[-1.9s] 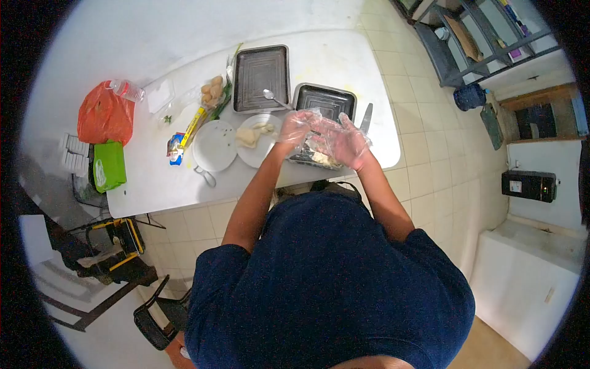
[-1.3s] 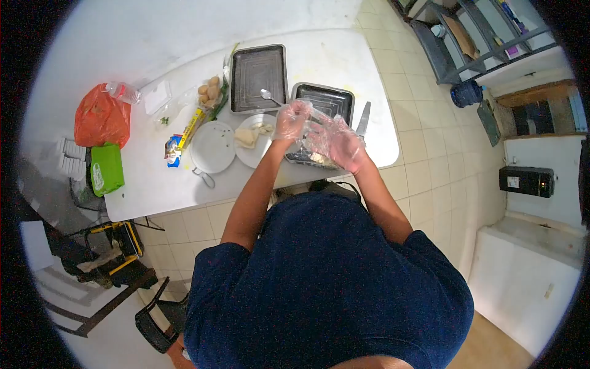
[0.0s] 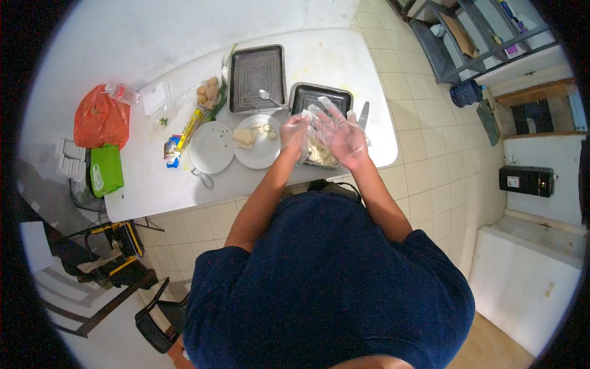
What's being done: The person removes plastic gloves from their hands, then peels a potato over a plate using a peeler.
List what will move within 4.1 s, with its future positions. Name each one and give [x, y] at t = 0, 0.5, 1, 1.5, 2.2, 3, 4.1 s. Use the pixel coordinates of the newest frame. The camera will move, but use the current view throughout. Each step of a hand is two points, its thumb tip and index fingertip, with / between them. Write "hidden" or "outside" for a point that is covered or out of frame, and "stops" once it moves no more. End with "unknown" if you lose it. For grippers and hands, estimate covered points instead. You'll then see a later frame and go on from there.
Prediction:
clear plastic glove: [341, 134] [337, 137] [331, 143] [327, 144] [324, 140] [321, 140] [317, 136]
clear plastic glove: [294, 133] [298, 130] [294, 131] [289, 133] [289, 121] [290, 121] [284, 133]
left hand: [309, 119]/[305, 119] [307, 107]/[312, 111] [304, 112]/[304, 112] [296, 117]/[296, 115] [310, 118]/[307, 108] [308, 118]/[306, 109] [294, 113]/[290, 118]
right hand: [353, 111]/[326, 105] [344, 114]/[319, 109] [331, 116]/[307, 116] [326, 115]/[301, 118] [323, 116]/[308, 119] [320, 118]/[303, 121] [325, 118]/[303, 122]

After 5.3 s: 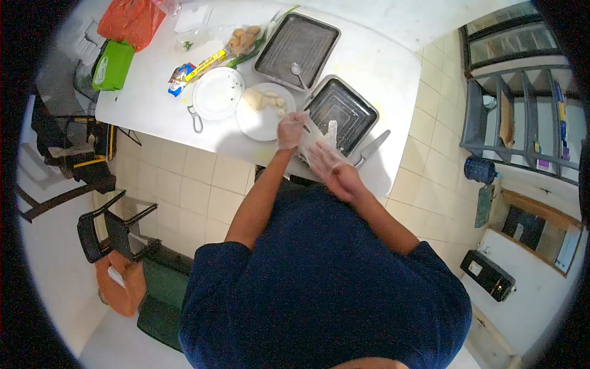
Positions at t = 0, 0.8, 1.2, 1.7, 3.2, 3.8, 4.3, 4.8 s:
clear plastic glove: [321, 148] [355, 123] [363, 125] [364, 129] [379, 137] stops
clear plastic glove: [290, 131] [293, 126] [286, 134] [284, 137] [292, 137] [295, 136] [293, 140] [286, 143]
left hand: [304, 116]/[303, 118] [307, 110]/[306, 109] [291, 111]/[294, 106] [278, 114]/[291, 105] [285, 113]/[302, 103] [290, 112]/[311, 105] [289, 114]/[314, 109] [280, 119]/[305, 115]
right hand: [328, 154]/[317, 143] [371, 128]/[367, 119] [377, 129]/[371, 128] [380, 132]/[375, 132] [328, 138]/[327, 136] [329, 133]/[327, 129] [327, 134]/[324, 129] [318, 134]/[317, 134]

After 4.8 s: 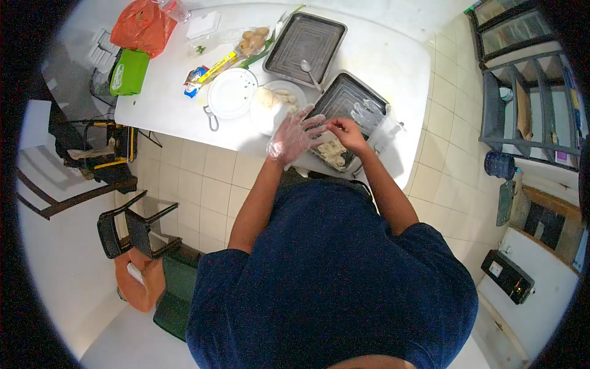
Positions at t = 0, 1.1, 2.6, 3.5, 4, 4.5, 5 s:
clear plastic glove: [295, 136] [304, 134] [307, 138] [312, 138] stops
left hand: [288, 112]/[313, 108] [314, 117]/[328, 117] [321, 129]/[330, 128] [335, 150]/[344, 124] [334, 153]/[346, 131] [333, 151]/[343, 128] [335, 150]/[342, 123]
right hand: [328, 127]/[327, 127] [333, 124]/[331, 122] [341, 119]/[340, 120] [346, 119]/[344, 114] [343, 117]/[344, 116] [347, 118]/[346, 123] [347, 117]/[346, 120]

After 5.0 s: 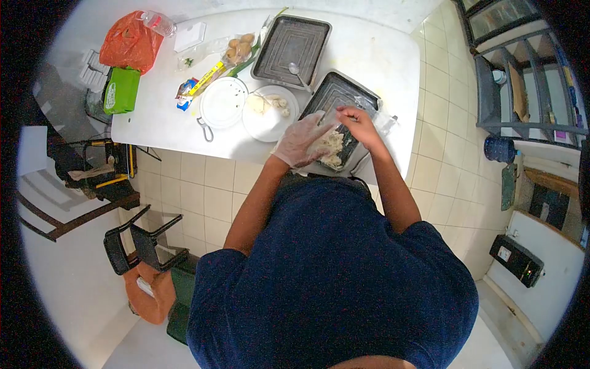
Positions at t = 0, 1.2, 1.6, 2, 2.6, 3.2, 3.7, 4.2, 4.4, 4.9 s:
clear plastic glove: [304, 140] [302, 135] [303, 137] [304, 136] [305, 131] [301, 130] [309, 131] [318, 137] stops
left hand: [328, 151]/[333, 123] [292, 118]/[319, 109] [282, 113]/[319, 107] [282, 113]/[317, 108] [285, 111]/[319, 109] [279, 110]/[311, 104] [291, 114]/[317, 111] [304, 116]/[333, 119] [303, 117]/[333, 121] [302, 118]/[327, 122]
right hand: [338, 116]/[338, 120] [348, 113]/[343, 117] [334, 116]/[331, 115] [336, 115]/[335, 115] [343, 115]/[343, 109] [342, 123]/[346, 109] [339, 137]/[344, 118] [341, 127]/[344, 114] [343, 124]/[347, 111] [359, 134]/[366, 128]

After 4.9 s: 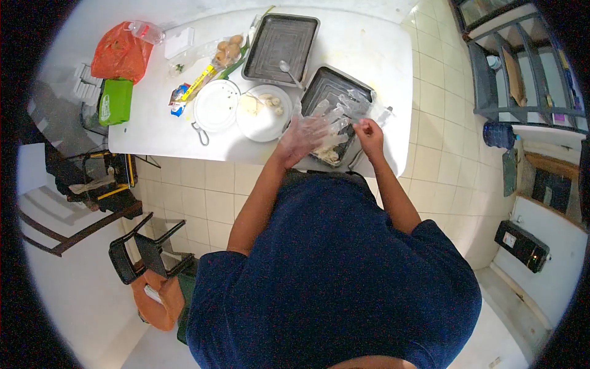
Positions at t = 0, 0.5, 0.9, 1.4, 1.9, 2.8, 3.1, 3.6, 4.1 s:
clear plastic glove: [312, 130] [312, 132] [303, 128] [313, 124] [307, 124] [312, 109] [320, 98] [329, 100] [337, 97]
large steel kitchen knife: [357, 158] [370, 137] [397, 111] [364, 76] [332, 64] [380, 70] [364, 91] [385, 80] [394, 76]
left hand: [294, 115]/[320, 117] [295, 114]/[321, 116] [278, 110]/[309, 106] [297, 115]/[321, 117] [293, 119]/[315, 119] [284, 110]/[308, 95] [298, 92]/[311, 78] [312, 89]/[329, 81] [321, 95]/[332, 88]
right hand: [354, 127]/[361, 120] [359, 148]/[373, 145] [384, 137]/[385, 141] [345, 111]/[350, 104] [335, 102]/[339, 100] [361, 99]/[369, 97] [341, 119]/[347, 124] [349, 101]/[360, 105] [361, 89]/[370, 95]

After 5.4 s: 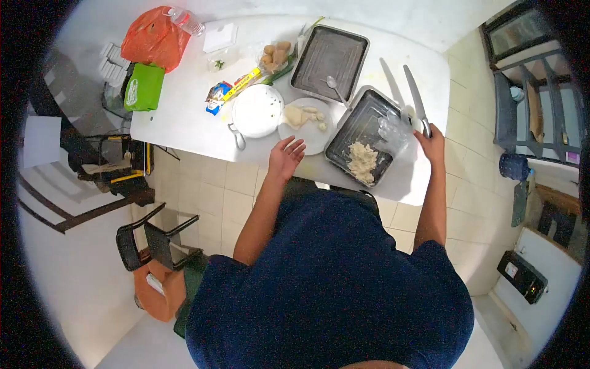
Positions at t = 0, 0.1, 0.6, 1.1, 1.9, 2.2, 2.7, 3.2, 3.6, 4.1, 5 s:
large steel kitchen knife: [418, 101] [409, 102] [331, 118] [306, 112] [290, 105] [289, 108] [285, 151] [293, 162] [296, 158] [291, 157] [276, 156]
metal Y-shaped peeler: [237, 137] [237, 137] [237, 137] [237, 137] [237, 137] [237, 137] [237, 137] [235, 134] [234, 136] [235, 141] [279, 122]
small brown potato: hidden hidden hidden hidden [267, 51] [249, 62] hidden hidden hidden hidden [252, 139]
left hand: [287, 140]/[294, 138] [283, 133]/[291, 131] [258, 84]/[261, 83] [274, 64]/[274, 65] [273, 69]/[274, 59] [251, 69]/[247, 59] [235, 134]/[235, 137] [248, 145]/[235, 142] [243, 147]/[233, 145] [248, 153]/[239, 152] [244, 130]/[259, 129]
right hand: [415, 134]/[424, 135] [404, 135]/[411, 139] [332, 147]/[340, 150] [312, 136]/[323, 139] [298, 133]/[312, 135] [298, 137]/[312, 138] [295, 166]/[304, 165] [310, 179]/[315, 171] [319, 175]/[320, 165] [318, 169]/[318, 162] [276, 125]/[276, 125]

